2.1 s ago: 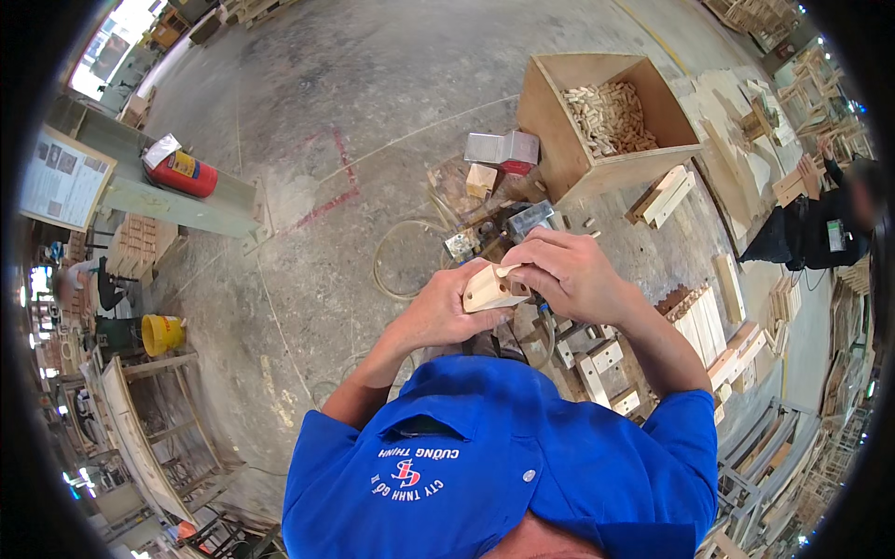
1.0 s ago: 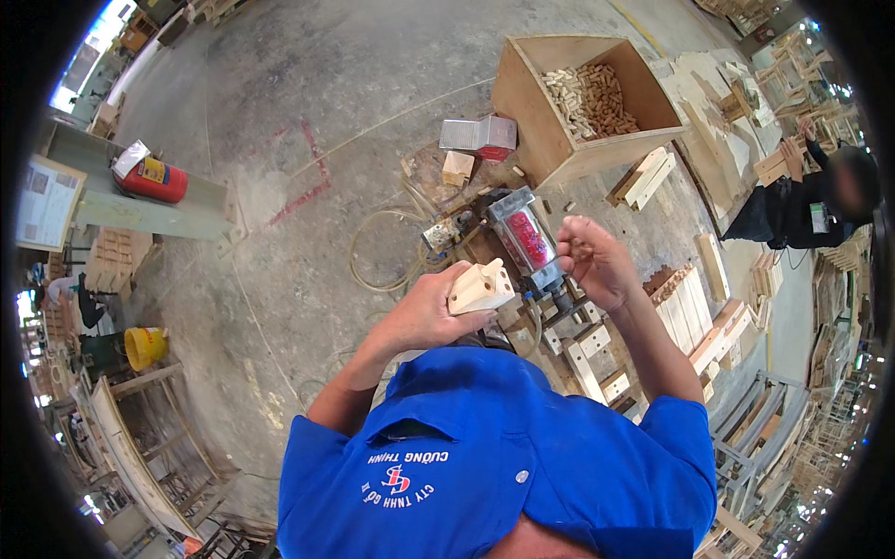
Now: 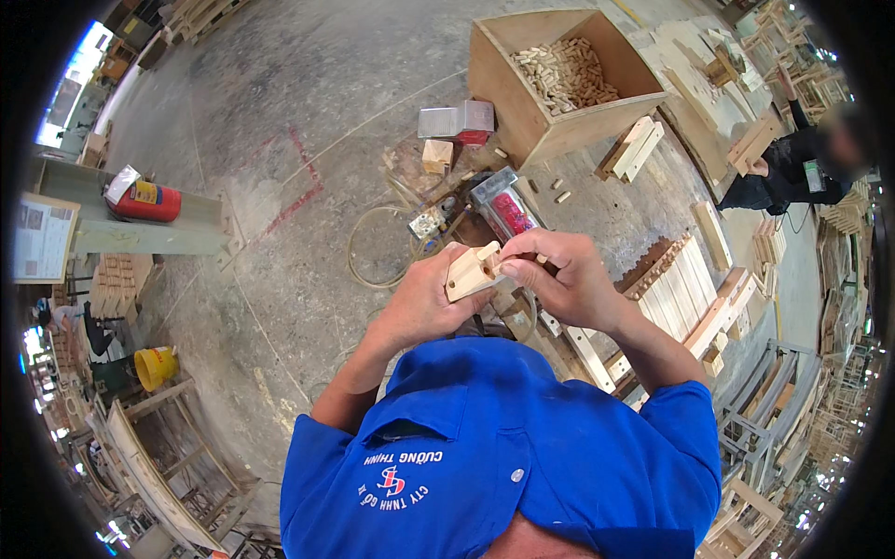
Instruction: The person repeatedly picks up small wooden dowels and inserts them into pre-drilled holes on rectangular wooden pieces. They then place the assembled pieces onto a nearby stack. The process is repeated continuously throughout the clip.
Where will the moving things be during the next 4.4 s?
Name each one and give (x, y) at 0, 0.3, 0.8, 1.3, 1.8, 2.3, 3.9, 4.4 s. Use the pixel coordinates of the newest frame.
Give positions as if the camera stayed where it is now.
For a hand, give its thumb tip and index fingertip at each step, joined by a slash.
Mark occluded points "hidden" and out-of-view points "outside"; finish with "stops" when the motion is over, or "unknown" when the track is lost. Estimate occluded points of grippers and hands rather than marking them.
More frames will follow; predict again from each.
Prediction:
pair of drilled wooden rails: (470, 274) (473, 272) (477, 271) (471, 262) (457, 266) (465, 276) (445, 264) (450, 270)
small wooden dowel: (499, 268) (498, 268) (504, 249) (482, 245) hidden hidden hidden hidden
small wooden dowel: hidden hidden hidden hidden hidden (504, 253) (471, 227) (478, 236)
small wooden dowel: hidden hidden hidden hidden hidden hidden (500, 242) (483, 254)
left hand: (489, 297)/(481, 263) (491, 293)/(481, 252) (486, 294)/(478, 243) (490, 284)/(478, 247) (477, 297)/(473, 254) (485, 308)/(483, 266) (468, 285)/(459, 252) (469, 282)/(457, 241)
right hand: (509, 267)/(505, 261) (504, 268)/(504, 260) (507, 264)/(517, 262) (525, 247)/(526, 251) (532, 236)/(526, 236) (512, 259)/(508, 250) (513, 247)/(501, 238) (495, 255)/(500, 246)

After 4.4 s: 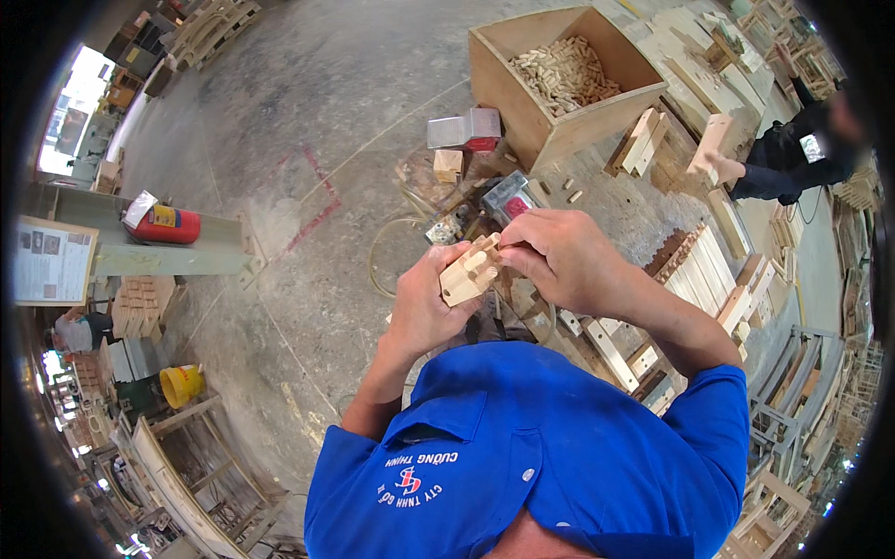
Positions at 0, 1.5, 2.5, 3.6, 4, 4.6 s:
pair of drilled wooden rails: (466, 275) (452, 223) (441, 197) (481, 243) (488, 262) (486, 261)
small wooden dowel: hidden hidden hidden (542, 211) (555, 238) (554, 237)
left hand: (485, 285)/(471, 246) (451, 284)/(431, 247) (444, 213)/(433, 175) (469, 261)/(480, 212) (477, 280)/(490, 232) (479, 277)/(488, 230)
right hand: (507, 257)/(511, 249) (491, 284)/(488, 259) (535, 125)/(535, 117) (551, 220)/(546, 212) (560, 248)/(557, 237) (554, 244)/(559, 238)

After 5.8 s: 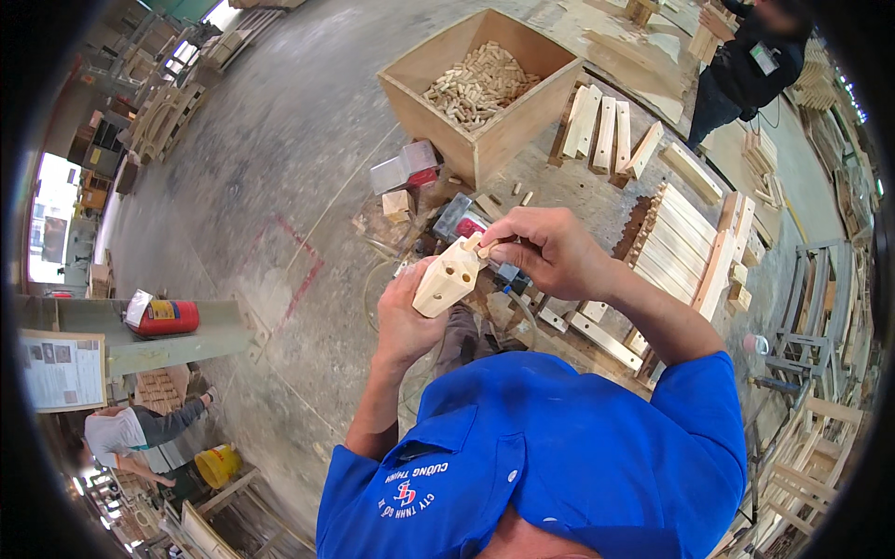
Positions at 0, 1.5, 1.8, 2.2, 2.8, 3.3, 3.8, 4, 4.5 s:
pair of drilled wooden rails: (445, 279) (449, 284) (451, 286) (454, 282) (396, 250) (387, 243) (412, 247) (414, 253) (415, 265)
small wooden dowel: (473, 240) (465, 246) (450, 236) (431, 223) (405, 204) (394, 197) hidden hidden hidden
small wooden dowel: (487, 250) hidden hidden hidden (421, 208) (408, 202) hidden hidden hidden
small wooden dowel: hidden (480, 255) (468, 261) (467, 260) (388, 228) (379, 220) hidden hidden hidden
small wooden dowel: hidden hidden hidden hidden hidden (456, 92) (416, 214) (420, 227) (428, 237)
left hand: (441, 297)/(439, 261) (448, 301)/(442, 264) (455, 304)/(445, 266) (455, 302)/(445, 264) (411, 270)/(402, 245) (402, 263)/(393, 240) (417, 265)/(403, 231) (420, 269)/(401, 235) (419, 285)/(399, 247)
right hand: (497, 255)/(490, 245) (498, 260)/(478, 250) (490, 265)/(474, 255) (488, 269)/(476, 259) (501, 135)/(496, 128) (459, 96)/(448, 93) (431, 219)/(410, 210) (431, 229)/(427, 221) (442, 244)/(449, 234)

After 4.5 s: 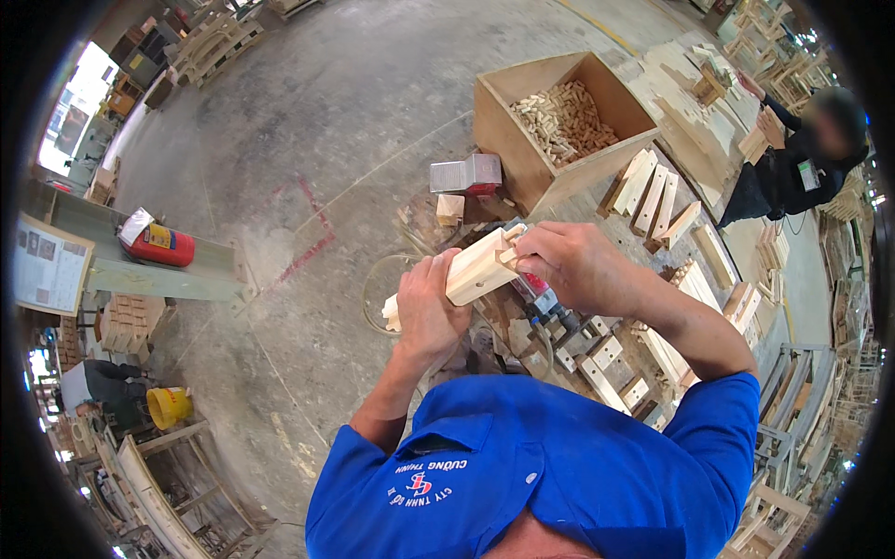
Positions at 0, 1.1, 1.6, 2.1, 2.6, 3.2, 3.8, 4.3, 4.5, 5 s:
pair of drilled wooden rails: (468, 275) (632, 363) (615, 372) (616, 373) (609, 375) (614, 376) stops
left hand: (465, 295)/(458, 253) (621, 393)/(652, 358) (615, 405)/(637, 368) (601, 401)/(634, 366) (475, 250)/(470, 239) (444, 240)/(434, 239) (461, 246)/(449, 241) (448, 246)/(444, 249) (449, 246)/(443, 246) (463, 251)/(449, 249)
right hand: (521, 267)/(527, 259) (683, 451)/(681, 443) (666, 435)/(668, 428) (648, 390)/(657, 383) (575, 378)/(619, 352) (586, 371)/(620, 353) (584, 375)/(623, 356) (579, 384)/(623, 356) (580, 383)/(624, 356) (600, 387)/(623, 363)

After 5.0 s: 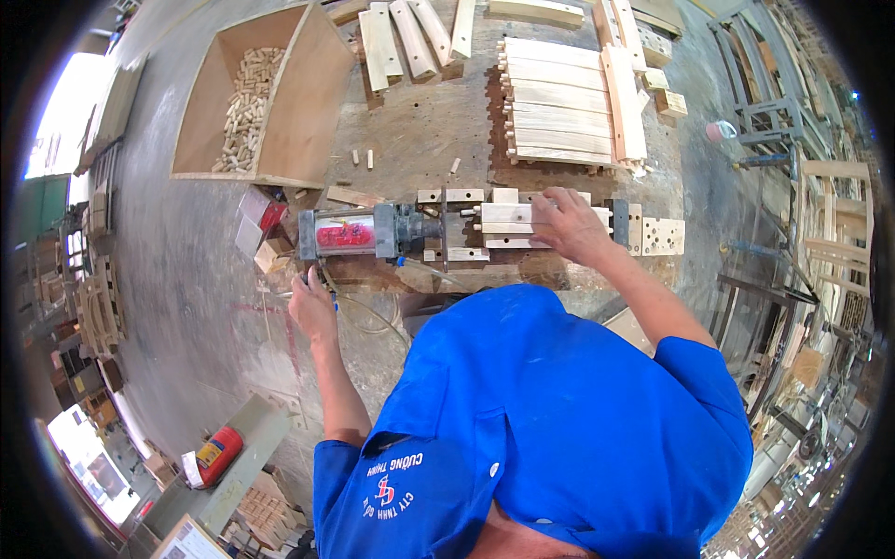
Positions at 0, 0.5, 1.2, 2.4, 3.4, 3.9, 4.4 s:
pair of drilled wooden rails: (543, 219) (541, 212) (561, 160) (615, 89) (603, 96) stops
second pair of drilled wooden rails: (447, 29) (447, 29) (447, 29) (447, 29) (446, 21) (441, 15) (398, 141)
left hand: (311, 268)/(307, 275) (309, 274)/(298, 280) (402, 221)/(391, 200) (375, 247)/(363, 236) (372, 256)/(359, 249) (363, 238)/(353, 228) (397, 141)/(420, 132)
right hand: (537, 238)/(535, 198) (542, 219)/(541, 196) (519, 161)/(521, 146) (584, 90)/(610, 88) (440, 45)/(468, 6) (432, 36)/(454, 14) (433, 175)/(429, 140)

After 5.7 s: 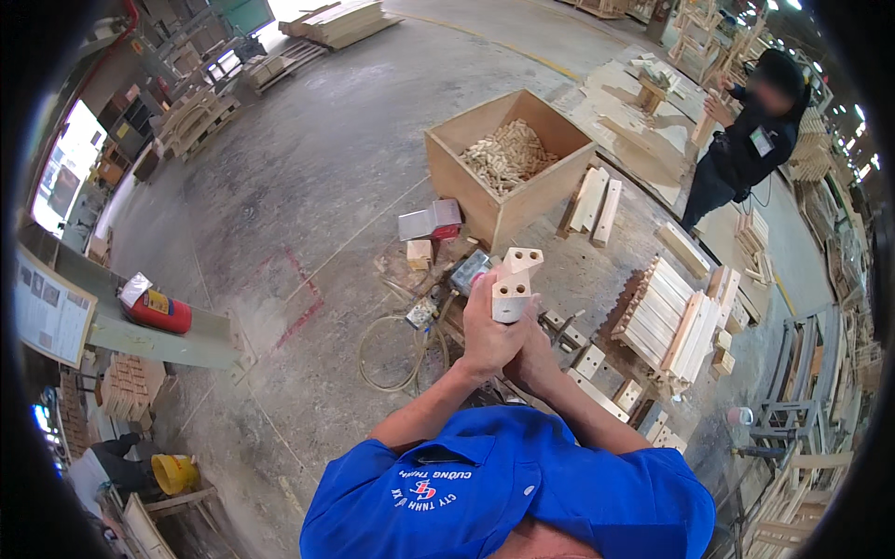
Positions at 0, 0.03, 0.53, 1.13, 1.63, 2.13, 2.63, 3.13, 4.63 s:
second pair of drilled wooden rails: (515, 286) (507, 285) (391, 316) (380, 328) (382, 334) (396, 327) (409, 326) (418, 335) (416, 342)
handful of wooden dowels: hidden hidden hidden hidden (507, 136) (522, 142) (488, 256) (457, 298) (430, 304)
left hand: (537, 307)/(510, 269) (526, 301)/(499, 268) (404, 323)/(388, 296) (393, 328)/(374, 302) (393, 342)/(373, 313) (402, 335)/(388, 305) (420, 333)/(403, 295) (425, 345)/(414, 301) (419, 361)/(407, 323)
right hand: (499, 345)/(498, 308) (493, 343)/(492, 307) (491, 155)/(490, 150) (472, 181)/(472, 185) (504, 120)/(503, 122) (525, 128)/(521, 127) (486, 237)/(464, 246) (468, 297)/(461, 288) (489, 283)/(490, 288)

